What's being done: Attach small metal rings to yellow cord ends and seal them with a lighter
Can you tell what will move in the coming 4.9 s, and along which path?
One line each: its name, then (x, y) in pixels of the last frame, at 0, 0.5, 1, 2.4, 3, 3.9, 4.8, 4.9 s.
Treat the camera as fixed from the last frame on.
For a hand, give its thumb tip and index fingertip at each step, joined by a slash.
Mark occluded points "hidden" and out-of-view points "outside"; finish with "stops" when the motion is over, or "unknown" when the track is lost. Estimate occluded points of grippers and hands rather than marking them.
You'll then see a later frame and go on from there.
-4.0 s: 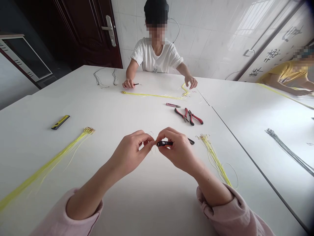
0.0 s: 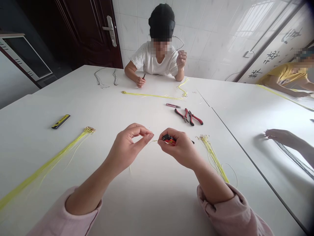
red and black lighter: (169, 140) (171, 139) (169, 144) (167, 138) (177, 152) hidden (190, 148) (190, 148)
black thread snips: (193, 142) (193, 142) (193, 142) (193, 142) (193, 142) (181, 136) (144, 140) (143, 140)
single yellow cord with metal hook: (154, 140) (157, 139) (158, 139) (156, 145) (140, 157) (140, 163) (155, 150) (155, 150)
left hand: (153, 135)/(153, 137) (158, 138)/(159, 139) (158, 138)/(158, 143) (156, 143)/(153, 147) (156, 144)/(153, 147) (157, 148)/(153, 151) stops
right hand: (162, 143)/(161, 144) (163, 141)/(162, 142) (164, 145)/(162, 143) (161, 141)/(163, 145) (177, 155)/(177, 152) (184, 138)/(185, 136) (164, 148)/(158, 156) (163, 149)/(158, 157)

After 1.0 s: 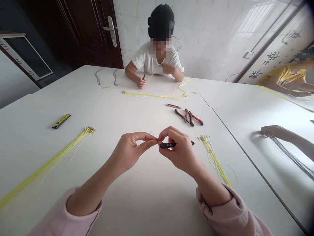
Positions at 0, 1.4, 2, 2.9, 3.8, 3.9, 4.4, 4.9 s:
red and black lighter: (168, 146) (166, 139) (177, 153) hidden (192, 149) stops
black thread snips: (192, 142) (192, 142) (192, 142) (181, 137) (146, 144) stops
single yellow cord with metal hook: (158, 140) (156, 146) (139, 158) (140, 164) (154, 151) stops
left hand: (157, 139)/(157, 144) (155, 144)/(153, 148) (155, 145)/(152, 148) (156, 149)/(153, 151) (157, 148)/(154, 152) (156, 149)/(154, 152) stops
right hand: (163, 146)/(161, 144) (160, 142)/(162, 145) (177, 156)/(177, 153) (184, 139)/(185, 136) (163, 149)/(158, 157) (163, 149)/(157, 158) (160, 151)/(158, 162) (160, 151)/(159, 162)

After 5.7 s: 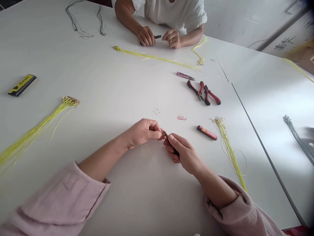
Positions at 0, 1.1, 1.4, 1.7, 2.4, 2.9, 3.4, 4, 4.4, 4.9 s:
black thread snips: (171, 145) (173, 145) (170, 143) (170, 138) (167, 136) (168, 136) (167, 135) (167, 135) (166, 135) (178, 126)
right hand: (169, 135)/(167, 147) (170, 136)/(169, 149) (169, 138)/(168, 150) (171, 135)/(168, 145) (168, 138)/(167, 145) (168, 138)/(167, 146) (167, 138)/(168, 147) (169, 137)/(167, 145) (167, 138)/(166, 146) (181, 128)/(175, 131)

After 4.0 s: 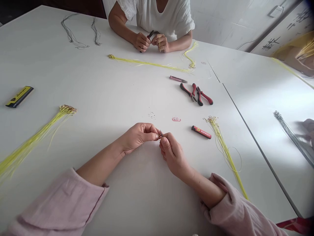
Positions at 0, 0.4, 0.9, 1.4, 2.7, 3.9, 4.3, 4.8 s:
red and black lighter: (202, 132) (202, 132) (202, 132) (202, 132) (171, 137) (170, 142) stops
black thread snips: (162, 137) (161, 137) (172, 128) (184, 113) (186, 117) stops
single yellow cord with metal hook: (159, 136) (158, 136) (159, 135) (138, 156) (160, 138) (165, 144) stops
left hand: (159, 137)/(158, 138) (159, 137)/(158, 138) (160, 134)/(159, 136) (162, 133)/(159, 137) (162, 136)/(151, 140) (166, 141)/(154, 143) (165, 142)/(155, 143) (164, 142)/(152, 142)
right hand: (163, 138)/(163, 147) (162, 140)/(162, 148) (174, 129)/(170, 132) (183, 114)/(183, 112) (174, 123)/(168, 140) (171, 133)/(169, 143) stops

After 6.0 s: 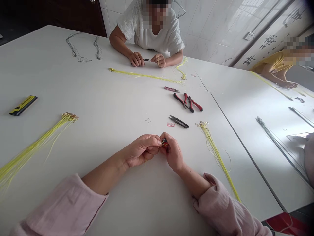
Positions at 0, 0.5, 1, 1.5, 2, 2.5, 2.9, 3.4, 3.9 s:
red and black lighter: (165, 144) (168, 140) (173, 136) (173, 135) (176, 140) (175, 141) (175, 139) (173, 133) (170, 136)
single yellow cord with metal hook: (160, 145) (160, 143) (158, 142) (158, 143) (160, 144) (160, 144) (159, 144) (158, 143) (144, 157)
right hand: (165, 137)/(164, 146) (173, 132)/(164, 142) (163, 135)/(164, 140) (163, 135)/(164, 141) (162, 143)/(159, 142) (162, 142)/(162, 144) (163, 141)/(162, 143) (168, 135)/(171, 136) (168, 139)/(169, 136)

